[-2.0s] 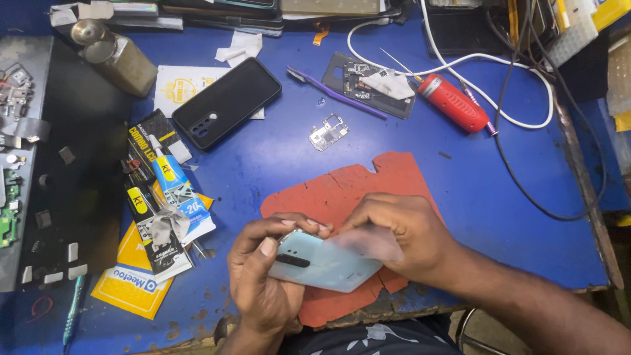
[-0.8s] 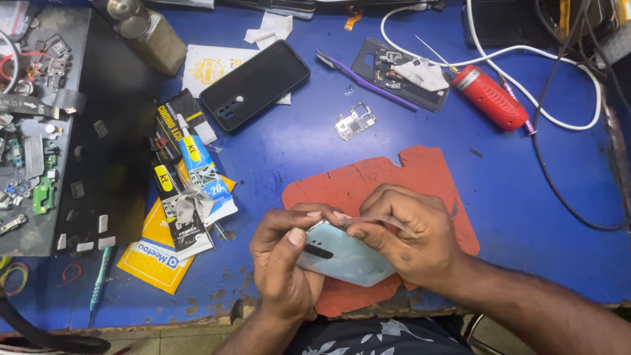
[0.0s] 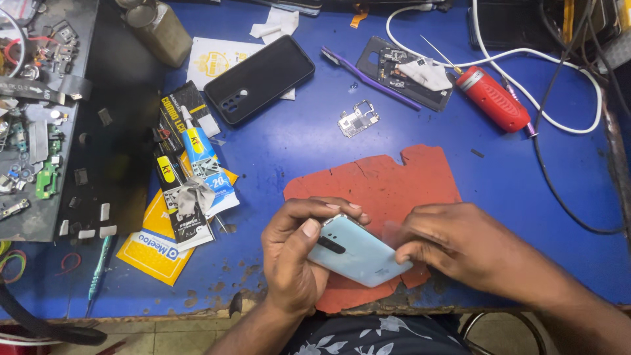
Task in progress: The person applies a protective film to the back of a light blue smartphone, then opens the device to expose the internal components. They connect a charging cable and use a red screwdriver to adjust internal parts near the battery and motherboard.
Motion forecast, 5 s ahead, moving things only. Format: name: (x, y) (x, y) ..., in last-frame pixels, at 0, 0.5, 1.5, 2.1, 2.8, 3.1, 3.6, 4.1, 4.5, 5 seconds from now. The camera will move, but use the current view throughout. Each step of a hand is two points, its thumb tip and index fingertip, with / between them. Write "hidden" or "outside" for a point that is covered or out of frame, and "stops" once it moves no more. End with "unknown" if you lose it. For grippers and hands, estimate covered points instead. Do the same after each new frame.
smartphone: (357, 251) (364, 254) (364, 245) (372, 246) (372, 251) (371, 251) (375, 251) (366, 286) (358, 298) (367, 314)
light blue phone back cover: (357, 252) (364, 255) (364, 246) (372, 247) (372, 253) (371, 252) (375, 253) (366, 286) (358, 298) (367, 314)
clear plastic film: (399, 235) (410, 230) (386, 211) (411, 209) (435, 219) (435, 215) (437, 208) (420, 281) (399, 294) (413, 284)
left hand: (313, 224)/(331, 213) (320, 229)/(340, 220) (311, 215)/(345, 202) (320, 222)/(360, 205) (329, 221)/(375, 204) (324, 216)/(372, 202) (329, 214)/(380, 207) (330, 214)/(374, 230) (310, 255)/(359, 252) (326, 266)/(373, 265)
right hand: (397, 260)/(396, 247) (365, 228)/(375, 226) (405, 251)/(403, 225) (378, 217)/(385, 215) (389, 220)/(393, 207) (391, 214)/(397, 203) (390, 213)/(396, 203) (399, 238)/(396, 233) (389, 266)/(392, 270) (405, 255)/(402, 254)

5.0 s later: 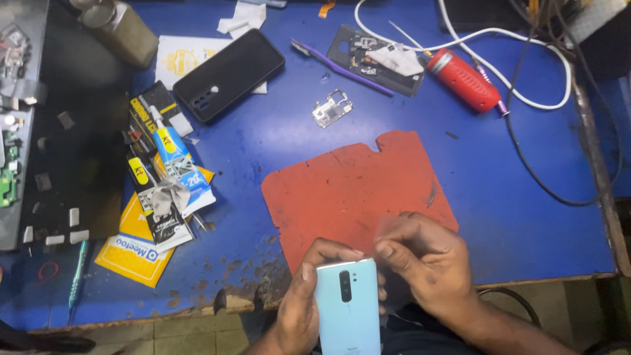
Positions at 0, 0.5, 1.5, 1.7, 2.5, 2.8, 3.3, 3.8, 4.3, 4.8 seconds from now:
light blue phone back cover: (349, 311) (335, 307) (349, 317) (345, 310) (349, 313) (350, 317) (346, 313) (344, 313) (339, 311) (342, 316)
clear plastic film: (394, 276) (375, 261) (396, 290) (394, 251) (399, 301) (398, 288) (394, 256) (368, 248) (377, 256) (384, 280)
left hand: (304, 267)/(354, 261) (285, 265)/(336, 254) (309, 273)/(359, 267) (301, 265)/(350, 260) (310, 268)/(357, 259) (316, 271)/(364, 264) (310, 267)/(357, 260) (309, 267)/(357, 261) (304, 264)/(344, 260) (311, 267)/(355, 260)
right hand: (385, 247)/(382, 246) (367, 311)/(354, 238) (378, 257)/(368, 235) (383, 291)/(361, 244) (381, 261)/(379, 259) (365, 245)/(363, 241) (374, 264)/(373, 260) (378, 276)/(345, 225) (406, 312)/(352, 235) (353, 259)/(356, 257)

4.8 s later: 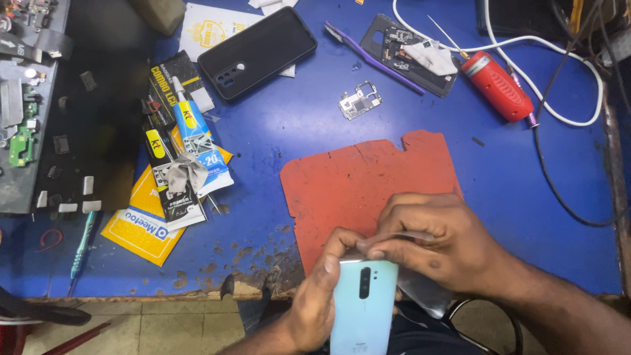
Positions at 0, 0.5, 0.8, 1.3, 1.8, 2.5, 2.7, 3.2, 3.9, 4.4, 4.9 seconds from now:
smartphone: (363, 309) (364, 307) (373, 310) (360, 302) (326, 264) (273, 221) (262, 218) (246, 222) (312, 200) (354, 199) (380, 200)
light blue phone back cover: (363, 309) (365, 307) (373, 310) (363, 306) (328, 263) (296, 188) (298, 132) (241, 37) (254, 52) stops
clear plastic film: (419, 276) (412, 241) (366, 254) (391, 239) (464, 124) (458, 125) stops
left hand: (329, 256)/(370, 254) (329, 256)/(371, 252) (347, 261)/(397, 258) (320, 244)/(370, 241) (265, 204)/(321, 183) (185, 210)/(231, 147) (171, 205)/(220, 142) (212, 190)/(215, 147) (234, 190)/(270, 135) (257, 147)/(260, 117) (356, 180)/(341, 161)
right hand: (374, 252)/(376, 250) (384, 263)/(383, 260) (363, 264)/(365, 256) (404, 252)/(379, 224) (479, 138)/(522, 80) (349, 241)/(331, 185) (368, 147)/(343, 136) (282, 48)/(278, 21) (350, 264)/(348, 161) (379, 236)/(356, 161) (490, 147)/(481, 151)

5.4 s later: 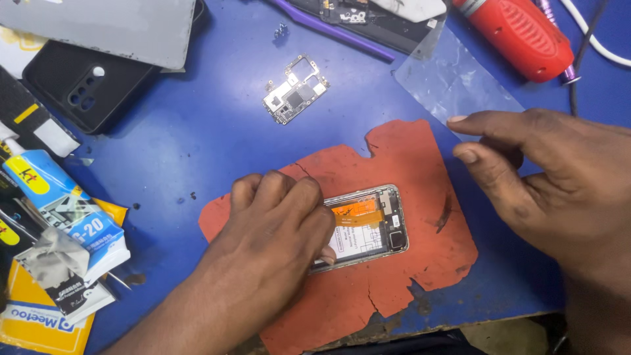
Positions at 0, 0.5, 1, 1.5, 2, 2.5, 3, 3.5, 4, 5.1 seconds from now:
left hand: (327, 246)/(319, 234) (309, 242)/(331, 228) (314, 272)/(346, 255) (221, 207)/(239, 191) (329, 290)/(321, 240) (323, 243)/(329, 240) (329, 249)/(332, 251) (330, 250)/(335, 251) (338, 248)/(332, 249) (317, 229)/(327, 199)
right hand: (454, 141)/(466, 113) (442, 160)/(458, 131) (437, 164)/(447, 139) (492, 156)/(493, 185) (428, 173)/(429, 157) (430, 177)/(433, 161) (426, 183)/(434, 166) (428, 187)/(434, 169) (427, 186)/(434, 169) (630, 21)/outside

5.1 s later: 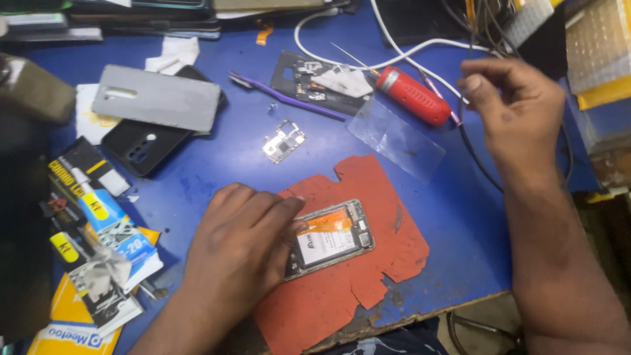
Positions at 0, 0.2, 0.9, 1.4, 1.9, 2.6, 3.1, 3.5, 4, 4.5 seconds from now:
smartphone: (317, 240) (317, 240) (311, 220) (347, 200) (363, 217) (345, 221) (357, 216) (356, 217) (356, 222) (354, 224)
left hand: (295, 227)/(299, 200) (246, 211)/(243, 178) outside outside outside (223, 345)/(214, 329) (297, 305)/(292, 294) (285, 305)/(260, 309) (291, 304)/(270, 319) (313, 304)/(292, 289)
right hand: (472, 78)/(469, 68) (405, 148)/(396, 150) (326, 246)/(291, 182) (353, 244)/(333, 183) (368, 237)/(354, 194) (350, 246)/(335, 179) (365, 233)/(353, 196) (364, 237)/(352, 205) (359, 247)/(348, 215) (355, 250)/(349, 214)

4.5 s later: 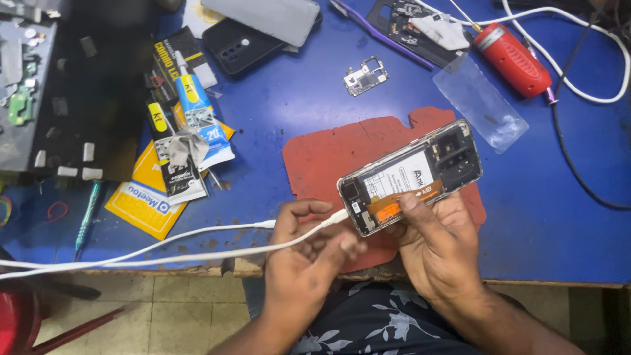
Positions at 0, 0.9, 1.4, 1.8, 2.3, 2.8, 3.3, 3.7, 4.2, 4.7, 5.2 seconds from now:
smartphone: (409, 177) (388, 196) (382, 199) stops
white charging cable: (168, 260) (148, 270) (136, 298) stops
red electric screwdriver: (513, 61) (513, 61) (513, 61) (513, 61) (513, 61) (513, 61) (513, 61) (505, 56) (494, 197) (395, 275) (387, 289)
left hand: (351, 242)/(333, 225) (366, 234)/(363, 166) (379, 225)/(374, 187) (366, 198)/(369, 184) (366, 195)/(366, 183) (365, 197)/(365, 185) (349, 191)/(353, 177) (331, 230)/(315, 166) (343, 239)/(315, 173) (336, 248)/(304, 181) (326, 271)/(344, 228)
right hand: (410, 195)/(409, 163) (497, 202)/(490, 181) (492, 200)/(494, 197) (485, 206)/(488, 202) (481, 209)/(486, 205) (480, 211)/(486, 208) (517, 179)/(500, 178) (498, 84)/(517, 45) (467, 220)/(483, 179) (401, 301)/(400, 253) (393, 317)/(395, 267)

